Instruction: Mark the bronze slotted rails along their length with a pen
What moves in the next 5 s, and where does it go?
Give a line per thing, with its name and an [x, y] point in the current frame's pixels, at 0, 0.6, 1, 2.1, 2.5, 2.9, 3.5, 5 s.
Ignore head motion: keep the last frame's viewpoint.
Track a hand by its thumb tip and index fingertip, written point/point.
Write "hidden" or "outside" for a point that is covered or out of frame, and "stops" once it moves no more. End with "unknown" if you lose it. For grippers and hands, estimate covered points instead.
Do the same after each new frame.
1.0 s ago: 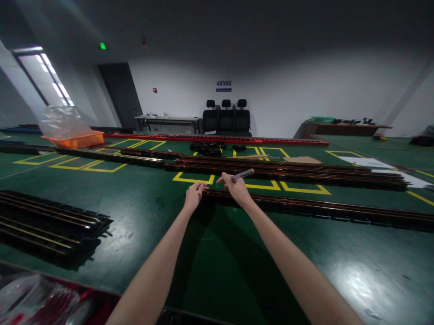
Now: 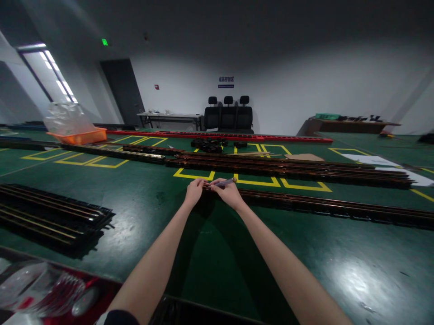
gray marking pen: [222, 182] [223, 173] [226, 174] [230, 173] [235, 173] stops
left hand: [202, 181]/[209, 182] [200, 184]/[208, 181] [206, 193]/[212, 181] [214, 196]/[210, 185] [216, 195]/[211, 186] [216, 194]/[212, 187] [215, 193]/[212, 187] [206, 192]/[212, 189]
right hand: [211, 186]/[210, 187] [212, 182]/[212, 182] [214, 182]/[214, 181] [218, 181]/[220, 181] [222, 182]/[224, 183] stops

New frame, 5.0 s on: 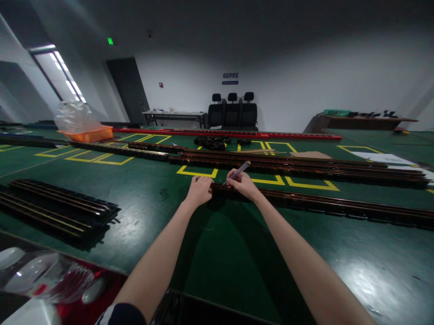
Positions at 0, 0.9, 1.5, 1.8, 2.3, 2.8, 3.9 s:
long bronze slotted rail bundle: [314, 203] [313, 204] [313, 204] [313, 203] [312, 204] [308, 204] [305, 203]
left hand: [209, 189]/[214, 187] [208, 189]/[216, 185] [218, 193]/[217, 185] [218, 191]/[217, 185] [219, 190]/[220, 186] [213, 190]/[217, 186] [209, 189]/[217, 185]

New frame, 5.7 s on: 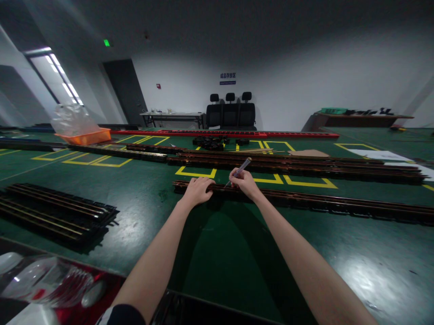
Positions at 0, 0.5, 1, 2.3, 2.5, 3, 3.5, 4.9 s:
long bronze slotted rail bundle: [298, 200] [295, 200] [295, 200] [295, 201] [295, 200] [293, 200] [290, 199] [285, 199]
left hand: [211, 190]/[215, 185] [206, 189]/[215, 183] [206, 189]/[216, 183] [222, 192]/[217, 185] [220, 191]/[217, 185] [216, 191]/[214, 185] stops

